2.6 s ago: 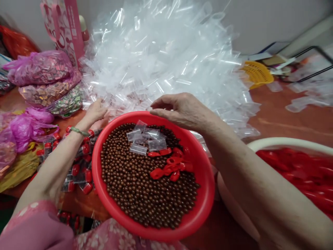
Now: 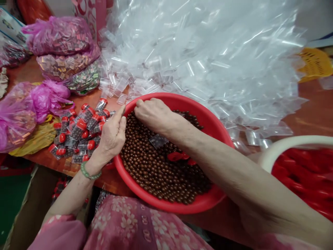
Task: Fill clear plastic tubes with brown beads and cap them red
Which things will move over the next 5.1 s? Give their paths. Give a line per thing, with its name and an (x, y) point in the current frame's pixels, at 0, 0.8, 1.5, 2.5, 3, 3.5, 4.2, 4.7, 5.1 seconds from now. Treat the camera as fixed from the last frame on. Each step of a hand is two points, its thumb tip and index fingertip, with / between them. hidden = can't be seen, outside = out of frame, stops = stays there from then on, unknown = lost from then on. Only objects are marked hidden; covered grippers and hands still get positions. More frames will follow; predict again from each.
clear plastic tube: hidden (138, 132) (146, 135) (145, 128) (142, 129) (143, 127) (139, 128) (153, 144) (155, 146)
red plastic cap: hidden hidden hidden hidden hidden hidden (180, 140) (187, 139) (187, 139)
left hand: (126, 118)/(128, 106) (133, 125)/(135, 110) (151, 147)/(148, 119) (149, 141)/(151, 113) (153, 138)/(157, 122) (150, 135)/(154, 122) (156, 134)/(148, 129) (171, 153)/(165, 148) (176, 155)/(169, 149)
right hand: (141, 113)/(139, 117) (140, 144)/(131, 136) (148, 149)/(136, 137) (144, 131)/(139, 126) (144, 135)/(144, 122) (149, 121)/(155, 117) (174, 157)/(168, 155) (188, 142)/(189, 133) (187, 140)/(192, 131)

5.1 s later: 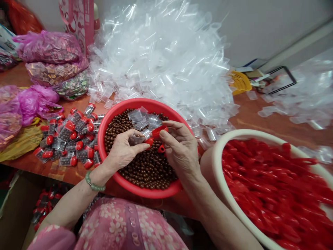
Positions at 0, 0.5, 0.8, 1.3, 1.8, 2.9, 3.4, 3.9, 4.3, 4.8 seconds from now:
clear plastic tube: (136, 140) (131, 137) (129, 135) (130, 135) (135, 139) (134, 139) (136, 142) (133, 138) (132, 139) (130, 136)
red plastic cap: (159, 132) (146, 137) (146, 137) (148, 142) (142, 126) (138, 132) (140, 137) (136, 132) (135, 134) (133, 131)
left hand: (152, 146)/(146, 141) (148, 141)/(140, 136) (144, 137)/(141, 132) (146, 141)/(143, 133) (150, 144)/(148, 145) (152, 145)/(137, 150) (154, 149)/(137, 152) (150, 143)/(138, 149) (150, 147)/(141, 150) (143, 137)/(140, 143)
right hand: (158, 132)/(162, 126) (149, 138)/(152, 135) (145, 141)/(147, 137) (144, 145)/(143, 139) (143, 128)/(146, 122) (140, 135)/(138, 130) (141, 138)/(140, 134) (126, 159)/(132, 126) (129, 150)/(130, 126) (128, 148)/(130, 124)

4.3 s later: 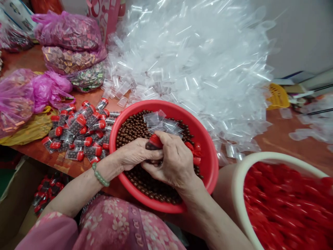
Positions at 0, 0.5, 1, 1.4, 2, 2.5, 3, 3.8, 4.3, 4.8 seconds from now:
red plastic cap: (156, 140) (154, 137) (153, 148) hidden hidden hidden hidden hidden hidden hidden
clear plastic tube: hidden hidden hidden hidden (147, 117) (142, 125) (163, 149) (157, 149) stops
left hand: (176, 160)/(159, 159) (168, 147)/(160, 151) (151, 134)/(151, 154) (111, 124)/(110, 123) (134, 126)/(138, 124) (136, 130)/(138, 122) (161, 157)/(158, 160) (146, 141)/(151, 141) (154, 145)/(156, 134) (159, 162)/(169, 145)
right hand: (143, 155)/(151, 131) (143, 153)/(152, 129) (140, 157)/(152, 136) (165, 133)/(163, 126) (146, 119)/(149, 111) (144, 125)/(141, 123) (174, 165)/(152, 147) (152, 158)/(150, 156) (151, 158)/(147, 143) (153, 157)/(149, 147)

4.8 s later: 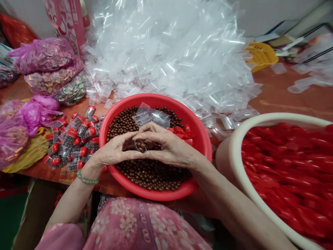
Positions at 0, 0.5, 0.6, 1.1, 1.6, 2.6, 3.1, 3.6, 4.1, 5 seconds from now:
clear plastic tube: (139, 144) (141, 141) (141, 142) (133, 141) (135, 142) (138, 144) (131, 141) (129, 140) (129, 142) (130, 143)
red plastic cap: hidden hidden hidden hidden (176, 133) (174, 132) (158, 146) (152, 153) (149, 145) (147, 144)
left hand: (143, 156)/(151, 137) (143, 156)/(149, 131) (143, 154)/(150, 132) (138, 145)/(144, 138) (141, 149)/(142, 143) (152, 158)/(148, 140) (147, 151)/(142, 142) (142, 149)/(139, 140) (145, 148)/(139, 144) (146, 147)/(142, 143)
right hand: (139, 153)/(132, 144) (140, 150)/(134, 141) (140, 151)/(135, 142) (141, 151)/(133, 136) (178, 136)/(176, 130) (175, 135)/(178, 126) (155, 149)/(159, 142) (149, 158)/(149, 153) (150, 149)/(150, 143) (144, 150)/(139, 139)

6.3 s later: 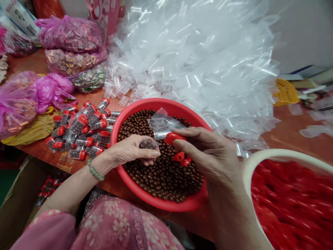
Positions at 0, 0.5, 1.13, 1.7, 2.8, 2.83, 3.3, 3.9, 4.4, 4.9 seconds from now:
clear plastic tube: (148, 144) (147, 142) (146, 142) (142, 139) (134, 145) (131, 143) hidden hidden hidden hidden
red plastic cap: (174, 138) (169, 139) (150, 134) (145, 132) (138, 139) (135, 136) hidden hidden hidden hidden
clear plastic tube: hidden hidden hidden hidden hidden hidden (157, 121) (153, 124) (151, 130) (147, 138)
left hand: (168, 156)/(158, 154) (165, 154)/(157, 152) (167, 156)/(156, 156) (158, 145)/(151, 153) (136, 131)/(138, 146) (131, 130)/(134, 144) (110, 124)/(109, 119) (131, 142)/(133, 127) (129, 143)/(133, 127) (146, 146)/(150, 125)
right hand: (171, 140)/(173, 134) (168, 141)/(168, 135) (150, 136)/(152, 132) (136, 148)/(144, 126) (139, 156)/(139, 134) (142, 154)/(143, 134) (161, 126)/(157, 124) (155, 133)/(149, 131) (143, 142)/(132, 135) (151, 147)/(142, 137)

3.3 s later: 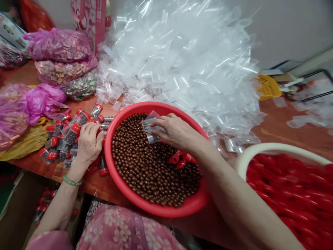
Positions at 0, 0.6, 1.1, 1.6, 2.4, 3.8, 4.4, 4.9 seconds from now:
clear plastic tube: (150, 126) (147, 128) (144, 135) (140, 145) (135, 141) (141, 148) (137, 146) (136, 145)
red plastic cap: hidden hidden hidden hidden hidden (170, 144) (152, 136) (155, 151)
left hand: (103, 132)/(102, 127) (125, 148)/(126, 133) (124, 150)/(127, 133) (140, 153)/(143, 131) (145, 148)/(144, 141) (153, 155)/(149, 151) (152, 159)/(147, 151) (153, 151)/(145, 150)
right hand: (154, 130)/(150, 128) (149, 137)/(144, 135) (138, 147)/(126, 141) (144, 154)/(135, 144) (152, 152)/(150, 142) (166, 146)/(166, 145) (153, 140)/(149, 132) (154, 155)/(153, 149)

